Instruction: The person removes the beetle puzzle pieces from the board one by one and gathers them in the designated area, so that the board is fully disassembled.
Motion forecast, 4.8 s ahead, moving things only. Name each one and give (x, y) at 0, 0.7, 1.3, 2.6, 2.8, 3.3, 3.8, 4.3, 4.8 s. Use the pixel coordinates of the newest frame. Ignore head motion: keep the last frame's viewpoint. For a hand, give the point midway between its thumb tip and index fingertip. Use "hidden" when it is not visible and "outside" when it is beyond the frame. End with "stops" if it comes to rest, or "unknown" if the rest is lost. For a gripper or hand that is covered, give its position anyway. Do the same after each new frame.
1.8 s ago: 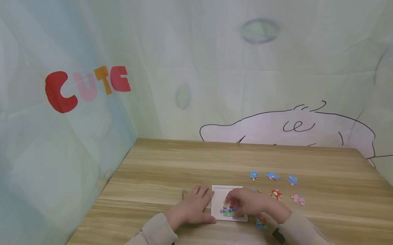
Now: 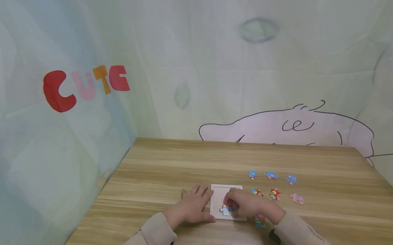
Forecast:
green multicolored edge puzzle piece: (228, 211) (227, 211) (226, 212) (267, 212) (272, 215) (281, 219) stops
right hand: (221, 209) (221, 209) (222, 208) (263, 207) (267, 210) (275, 214) (277, 216) (277, 216) (275, 212)

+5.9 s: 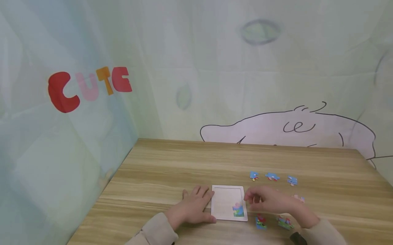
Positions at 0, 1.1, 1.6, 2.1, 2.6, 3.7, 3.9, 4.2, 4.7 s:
blue, green and pink corner puzzle piece: (238, 210) (238, 210) (238, 211) (238, 211) (238, 211) (237, 211) (237, 211) (238, 211) (246, 208)
right hand: (239, 203) (229, 209) (229, 211) (229, 211) (229, 211) (229, 209) (229, 209) (229, 207) (238, 203)

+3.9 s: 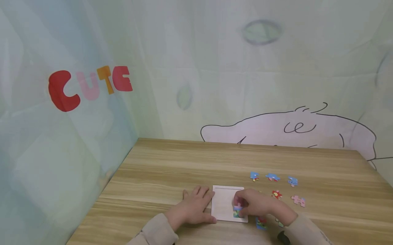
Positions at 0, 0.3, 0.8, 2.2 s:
blue, green and pink corner puzzle piece: (238, 211) (238, 211) (247, 209) (307, 221)
right hand: (229, 209) (229, 208) (239, 204) (297, 216)

